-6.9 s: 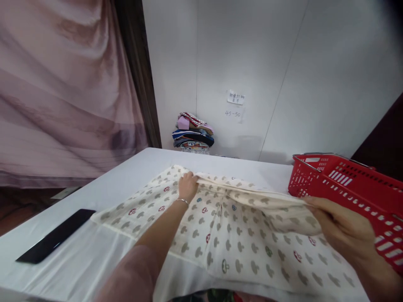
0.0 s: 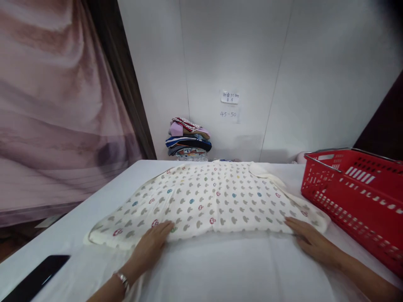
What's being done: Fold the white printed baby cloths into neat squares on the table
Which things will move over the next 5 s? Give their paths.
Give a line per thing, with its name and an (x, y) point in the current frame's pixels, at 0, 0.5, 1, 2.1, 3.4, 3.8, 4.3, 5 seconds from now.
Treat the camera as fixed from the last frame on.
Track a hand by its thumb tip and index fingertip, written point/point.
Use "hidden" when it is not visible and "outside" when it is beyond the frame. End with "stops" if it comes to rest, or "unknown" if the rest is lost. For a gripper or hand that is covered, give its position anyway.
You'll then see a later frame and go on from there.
white mushroom-print baby cloth: (211, 201) (196, 243) (201, 243) (190, 237) (186, 241) (189, 243) (183, 252) (209, 268)
right hand: (297, 238)/(286, 222) outside (276, 216)/(269, 208) (263, 190)/(263, 190) (217, 273)/(212, 270) (221, 265)/(223, 270) (238, 263)/(235, 256) (335, 227)/(325, 216)

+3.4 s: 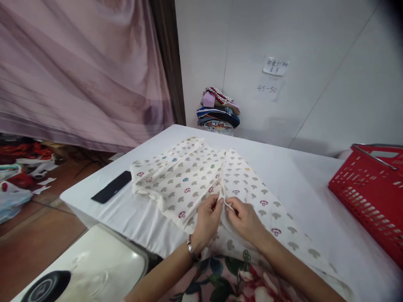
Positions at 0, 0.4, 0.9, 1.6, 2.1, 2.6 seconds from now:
white mushroom-print baby cloth: (211, 183) (213, 184) (208, 188) (226, 201) (230, 201) (226, 204)
left hand: (222, 200)/(224, 203) (228, 205)/(229, 205) (242, 209)/(248, 198) (255, 174)/(259, 162) (248, 173)/(253, 169) (233, 168)/(235, 159)
right hand: (230, 207)/(227, 205) (234, 203)/(235, 207) (248, 206)/(246, 203) (354, 195)/(347, 188) (371, 185)/(363, 177) (381, 192)/(377, 186)

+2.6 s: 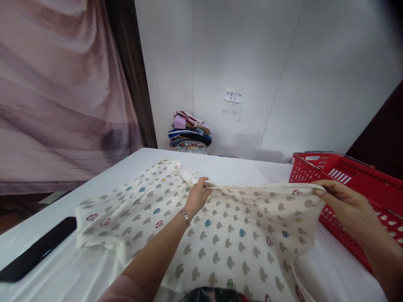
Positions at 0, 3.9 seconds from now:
white mushroom-print baby cloth: (205, 231) (225, 209)
left hand: (209, 189)/(210, 180) (221, 255)/(229, 259)
right hand: (315, 191)/(312, 186) (319, 241)/(313, 240)

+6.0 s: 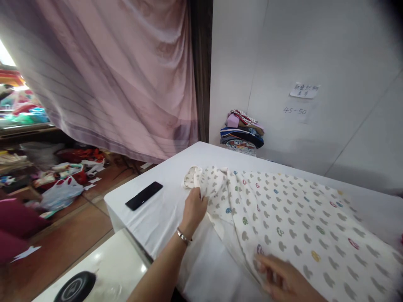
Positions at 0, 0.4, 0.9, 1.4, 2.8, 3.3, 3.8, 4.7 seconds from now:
white mushroom-print baby cloth: (277, 222) (275, 221) (277, 223) (273, 223) (271, 231) (259, 226) (257, 214) (244, 227)
left hand: (202, 197)/(203, 197) (218, 209)/(219, 206) (215, 199)/(212, 204) (205, 206)/(205, 205) (157, 160)/(156, 162) (141, 195)/(143, 192) (190, 242)/(198, 237) (198, 261)/(205, 257)
right hand: (264, 280)/(254, 257) (215, 206)/(213, 200) (217, 206)/(213, 200) (214, 204)/(208, 194) (235, 272)/(229, 243) (235, 276)/(221, 263) (219, 216)/(214, 217) (214, 176)/(213, 177)

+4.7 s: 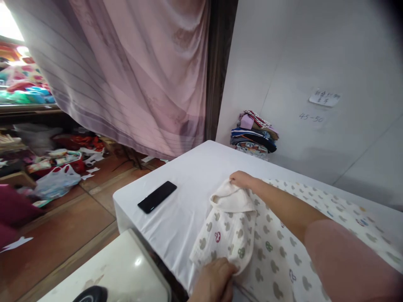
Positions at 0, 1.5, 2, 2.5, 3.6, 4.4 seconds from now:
white mushroom-print baby cloth: (277, 243) (274, 239) (266, 234) (247, 229) (218, 217) (213, 217)
right hand: (234, 180)/(232, 181) (232, 182)/(234, 182) (248, 151)/(246, 151) unknown

